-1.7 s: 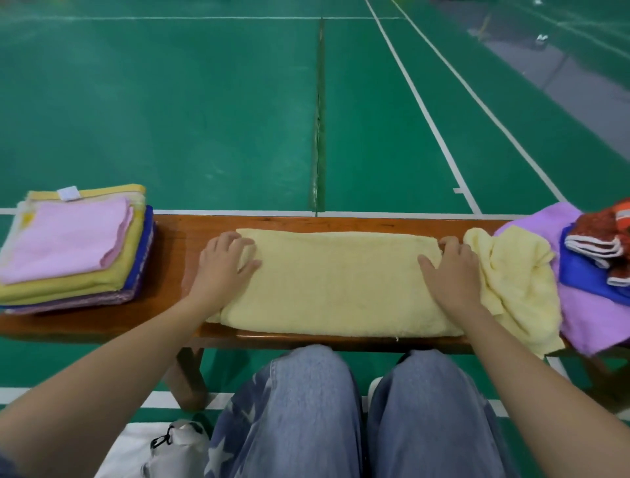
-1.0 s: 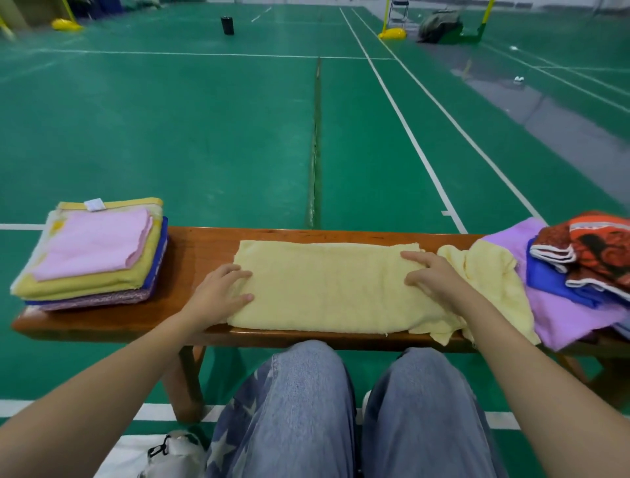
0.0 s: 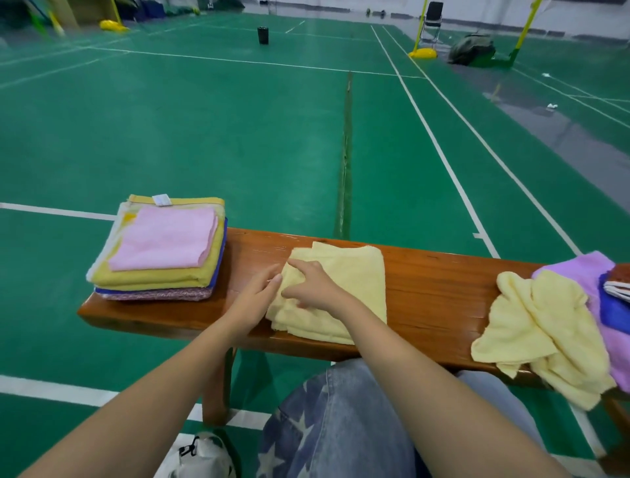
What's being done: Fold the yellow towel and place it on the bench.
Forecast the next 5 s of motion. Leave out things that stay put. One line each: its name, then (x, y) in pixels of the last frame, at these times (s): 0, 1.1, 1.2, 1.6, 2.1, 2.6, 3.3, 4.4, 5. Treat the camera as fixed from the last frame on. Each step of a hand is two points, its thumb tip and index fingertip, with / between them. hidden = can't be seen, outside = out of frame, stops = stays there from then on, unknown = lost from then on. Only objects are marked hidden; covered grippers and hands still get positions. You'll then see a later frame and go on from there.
yellow towel: (337, 291) (339, 296) (343, 296) (328, 270) (181, 170) (179, 242) (182, 237) (151, 235) (151, 235)
yellow towel: (546, 333) (546, 333) (546, 333) (546, 333) (546, 333) hidden hidden (527, 320) (475, 311)
left hand: (282, 274)/(280, 262) (329, 288)/(326, 271) (331, 293)/(328, 273) (312, 278)/(300, 240) (138, 174)/(124, 125) (132, 227)/(122, 205) (178, 242)/(169, 207) (524, 355)/(506, 307) (424, 279)/(429, 283)
right hand: (282, 287)/(287, 256) (368, 309)/(368, 279) (372, 308)/(372, 277) (360, 278)/(359, 239) (205, 182)/(210, 139) (191, 240)/(207, 208) (186, 257)/(198, 221) (533, 348)/(548, 318) (525, 302)/(526, 310)

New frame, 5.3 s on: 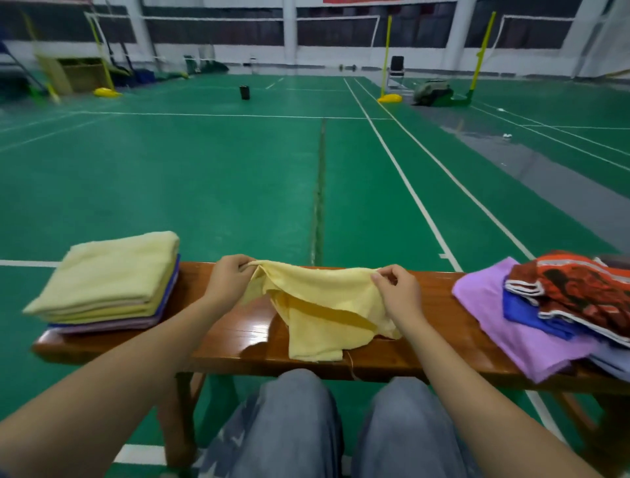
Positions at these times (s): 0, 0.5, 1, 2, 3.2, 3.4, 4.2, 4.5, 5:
yellow towel: (323, 306) (306, 314) (315, 300) (317, 325) (316, 323) (318, 317) (325, 315) (323, 311) (330, 278)
left hand: (255, 264)/(259, 268) (251, 295)/(256, 287) (277, 269)/(272, 275) (304, 344)/(285, 356) (274, 281)/(267, 281) (270, 270)/(265, 269) (263, 257)/(254, 262) (255, 247)/(251, 239) (250, 185)/(248, 180)
right hand: (374, 270)/(373, 275) (360, 310)/(370, 301) (373, 260)/(372, 245) (403, 339)/(391, 332) (349, 279)/(353, 274) (358, 271)/(362, 267) (395, 263)/(402, 271) (409, 263)/(407, 265) (435, 196)/(437, 192)

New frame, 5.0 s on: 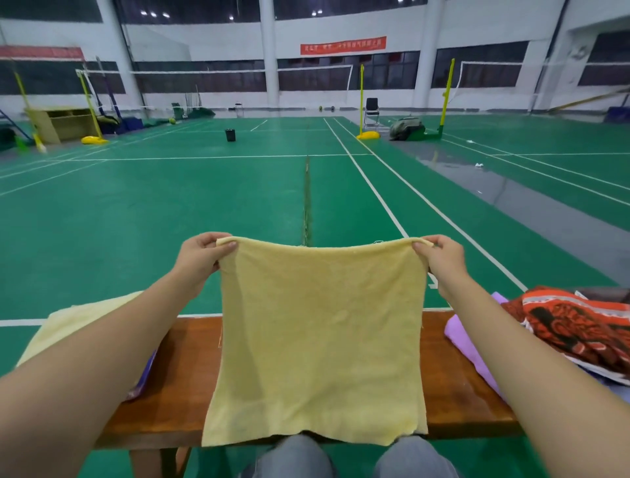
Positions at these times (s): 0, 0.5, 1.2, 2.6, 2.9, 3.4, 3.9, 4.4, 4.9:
yellow towel: (320, 340) (316, 210) (325, 385) (324, 369) (322, 361) (323, 364) (325, 368) (325, 369) (291, 367)
left hand: (236, 243)/(234, 239) (228, 159)/(227, 156) (225, 378)/(228, 375) (248, 320)/(238, 324) (250, 318)/(242, 323) (250, 325)/(235, 325) (260, 372)/(251, 352) (258, 384)/(249, 358) (248, 386)/(239, 350)
right hand: (416, 243)/(418, 240) (418, 161)/(419, 161) (438, 375)/(438, 375) (413, 325)/(412, 328) (399, 323)/(400, 329) (397, 328)/(416, 318) (392, 370)/(403, 337) (400, 369)/(395, 342) (343, 338)/(341, 301)

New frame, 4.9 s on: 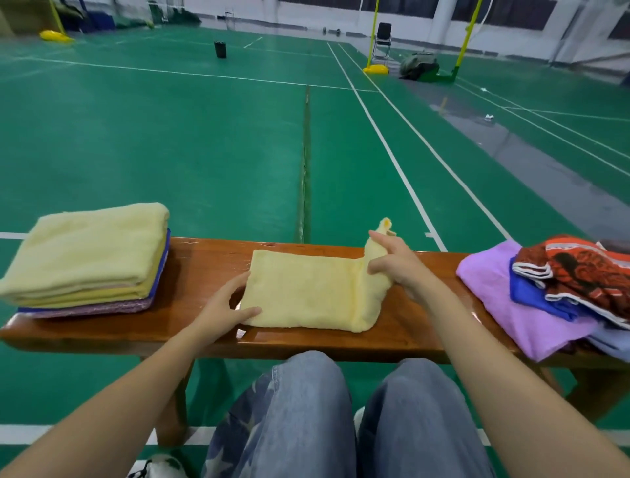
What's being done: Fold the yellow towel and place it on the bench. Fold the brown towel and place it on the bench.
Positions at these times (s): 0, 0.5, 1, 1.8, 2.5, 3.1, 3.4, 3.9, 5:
yellow towel: (317, 290) (309, 288) (299, 288) (302, 292) (237, 288) (231, 289) (215, 287) (201, 285) (201, 285)
brown and orange patterned towel: (579, 276) (579, 276) (579, 276) (579, 276) (579, 276) (579, 276) (579, 276) (579, 276) (566, 272)
left hand: (264, 307)/(253, 273) (246, 286)/(242, 267) (253, 289)/(244, 270) (289, 291)/(277, 278) (205, 283)/(192, 272) (223, 306)/(214, 277) (262, 294)/(249, 260) (427, 284)/(405, 250) (569, 299)/(547, 251)
right hand: (368, 268)/(366, 231) (254, 288)/(260, 252) (279, 280)/(277, 252) (310, 313)/(320, 280) (229, 307)/(245, 267) (227, 307)/(242, 277) (272, 301)/(285, 265) (430, 288)/(442, 255) (611, 297)/(616, 284)

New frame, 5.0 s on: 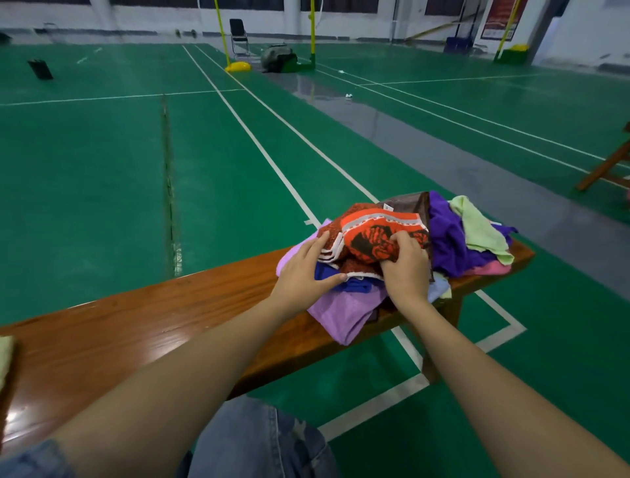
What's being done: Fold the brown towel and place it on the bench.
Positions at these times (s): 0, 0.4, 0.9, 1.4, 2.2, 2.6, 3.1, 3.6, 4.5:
brown and orange patterned towel: (372, 237) (343, 225) (237, 295) (147, 336) (166, 340) (196, 326) (180, 326) (177, 326) (189, 316)
left hand: (349, 272)/(328, 229) (328, 277)/(296, 212) (128, 272)/(115, 291) outside (46, 375)/(58, 355) (106, 370)/(112, 334) (65, 342)/(66, 288) (97, 316)/(103, 324) (88, 366)/(100, 311)
right hand: (388, 256)/(389, 243) (327, 247)/(333, 234) (132, 317)/(145, 292) (119, 370)/(137, 307) (166, 356)/(170, 321) (141, 334)/(177, 304) (106, 312)/(98, 293) (127, 325)/(84, 299) (148, 283)/(144, 277)

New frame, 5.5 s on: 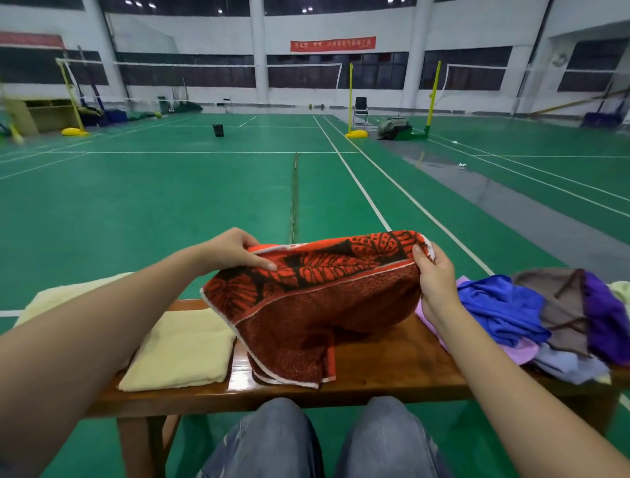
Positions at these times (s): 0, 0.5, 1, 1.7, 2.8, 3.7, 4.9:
brown and orange patterned towel: (315, 296) (312, 296) (317, 322) (326, 338) (324, 342) (326, 335) (325, 281)
left hand: (280, 270)/(263, 270) (273, 248)/(251, 251) (286, 271)/(279, 272) (270, 329)/(262, 303) (261, 362)/(243, 339) (276, 344)/(261, 324) (249, 249)/(249, 225)
right hand: (411, 246)/(407, 239) (414, 248)/(410, 247) (389, 288)/(385, 286) (379, 322)/(387, 304) (397, 356)/(390, 347) (397, 339)/(394, 310) (418, 265)/(428, 234)

